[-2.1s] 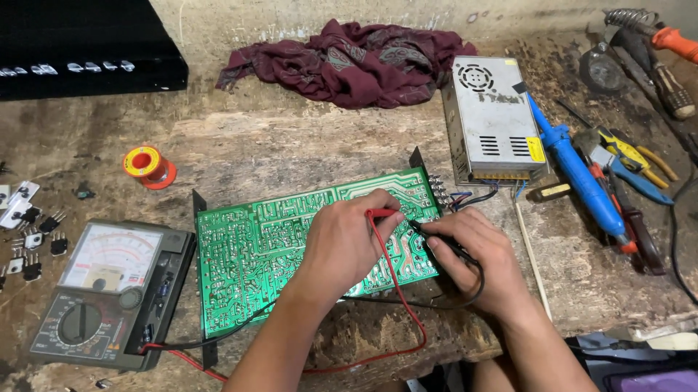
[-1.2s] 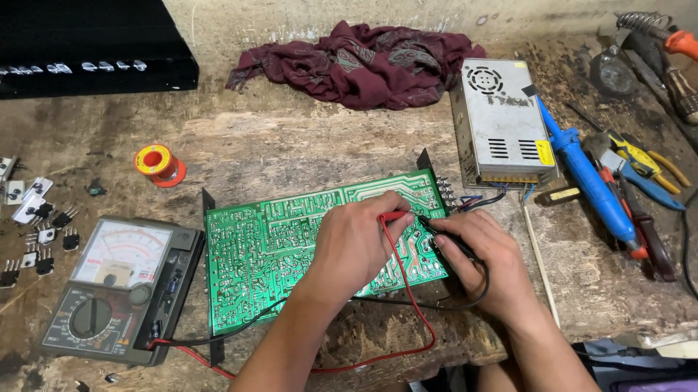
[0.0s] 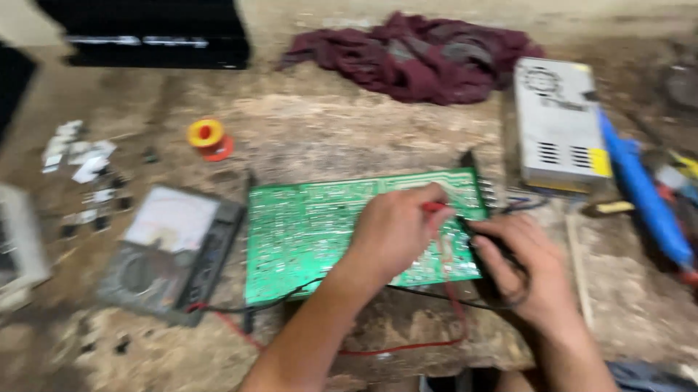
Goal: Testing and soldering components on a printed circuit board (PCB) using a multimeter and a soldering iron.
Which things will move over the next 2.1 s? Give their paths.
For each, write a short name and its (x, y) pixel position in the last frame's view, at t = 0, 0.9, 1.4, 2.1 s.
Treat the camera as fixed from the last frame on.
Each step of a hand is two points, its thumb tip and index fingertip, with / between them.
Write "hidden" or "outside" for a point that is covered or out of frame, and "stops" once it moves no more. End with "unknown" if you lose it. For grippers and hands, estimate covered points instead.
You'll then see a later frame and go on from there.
black multimeter probe: (491, 242) (498, 245) (525, 321) (531, 316)
right hand: (478, 243)/(473, 229) (479, 238)/(471, 231) (498, 301)/(487, 291) (501, 289)/(492, 287)

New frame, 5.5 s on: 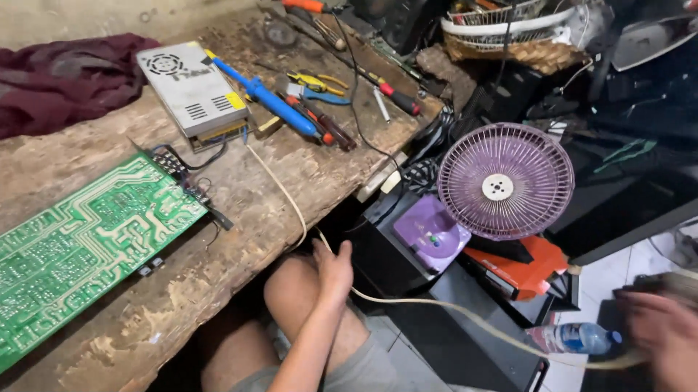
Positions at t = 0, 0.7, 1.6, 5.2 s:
white power cord: (365, 296) (304, 230) (301, 179) (301, 179)
left hand: (347, 242)/(318, 238) (354, 254)/(338, 229) (288, 290)/(282, 267) outside
right hand: (617, 332)/(594, 300) (409, 200)/(402, 203) unknown

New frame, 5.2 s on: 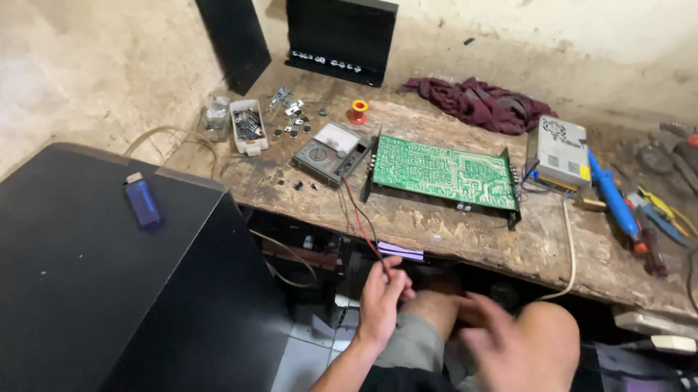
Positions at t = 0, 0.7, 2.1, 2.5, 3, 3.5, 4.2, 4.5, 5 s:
red multimeter probe: (387, 271) (401, 333) (453, 312) (345, 313) (433, 203) (436, 207) stops
black multimeter probe: (395, 279) (432, 320) (466, 313) (510, 247) (487, 222) stops
left hand: (398, 271)/(399, 262) (325, 185)/(312, 184) (448, 344)/(441, 329) (361, 306)/(357, 283) (451, 201)/(450, 193) (451, 209)/(452, 204) stops
right hand: (474, 337)/(476, 300) (430, 301)/(414, 315) (456, 307)/(435, 305) (489, 235)/(501, 257) (472, 219)/(470, 210) (469, 215)/(468, 214) stops

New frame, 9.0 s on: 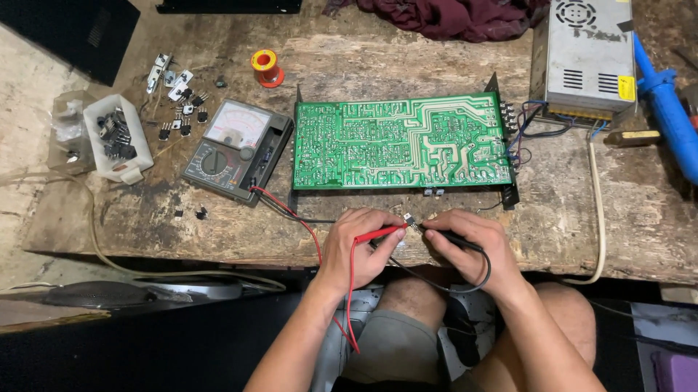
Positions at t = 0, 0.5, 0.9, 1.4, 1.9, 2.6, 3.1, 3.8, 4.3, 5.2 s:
red multimeter probe: (381, 233) (380, 233) (380, 234) (379, 234) (372, 233) (349, 229) (280, 203) (273, 199) stops
black multimeter probe: (452, 236) (451, 236) (452, 237) (454, 239) (455, 239) (423, 228) (411, 215) (399, 208) (411, 217) (407, 206)
left hand: (400, 232)/(402, 226) (400, 232)/(400, 228) (401, 232)/(401, 227) (401, 233)/(403, 227) (394, 229)/(392, 224) (368, 213)/(366, 204) (296, 186)/(293, 173) (287, 183)/(288, 171) (289, 188)/(289, 177) (292, 187)/(289, 178)
right hand: (426, 232)/(425, 231) (427, 232)/(426, 231) (428, 232)/(426, 231) (428, 234)/(426, 231) (431, 237)/(434, 231) (409, 224)/(407, 210) (402, 213)/(399, 199) (392, 208)/(390, 194) (401, 212)/(397, 195) (400, 204)/(396, 191)

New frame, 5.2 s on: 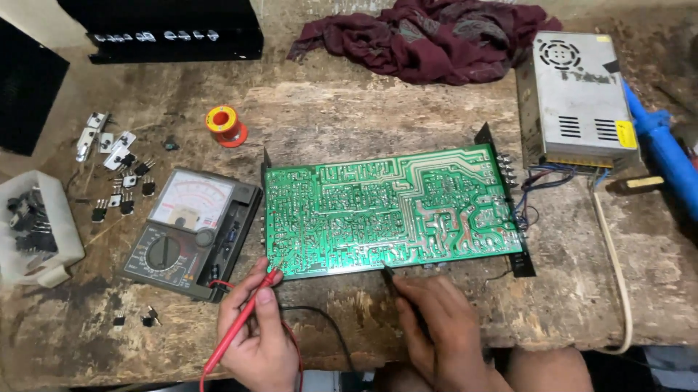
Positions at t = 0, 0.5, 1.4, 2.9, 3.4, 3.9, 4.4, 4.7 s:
red multimeter probe: (241, 319) (242, 324) (247, 307) outside hidden hidden hidden hidden
black multimeter probe: (411, 305) (462, 306) (512, 297) outside hidden hidden hidden hidden
small black transistor with metal tab: (409, 303) (409, 303) (409, 303) (409, 303) (474, 316) (557, 334) (644, 160) (481, 75)
left hand: (263, 294)/(259, 278) (264, 293)/(258, 277) (261, 288)/(251, 275) outside/(268, 390) outside (578, 362)/(572, 348) (694, 165)/(686, 160) (520, 85)/(507, 73)
right hand: (402, 302)/(395, 285) (450, 301)/(447, 281) (498, 290)/(494, 271) (447, 389)/(421, 369) (422, 322)/(429, 312) (652, 385)/(640, 364) outside outside

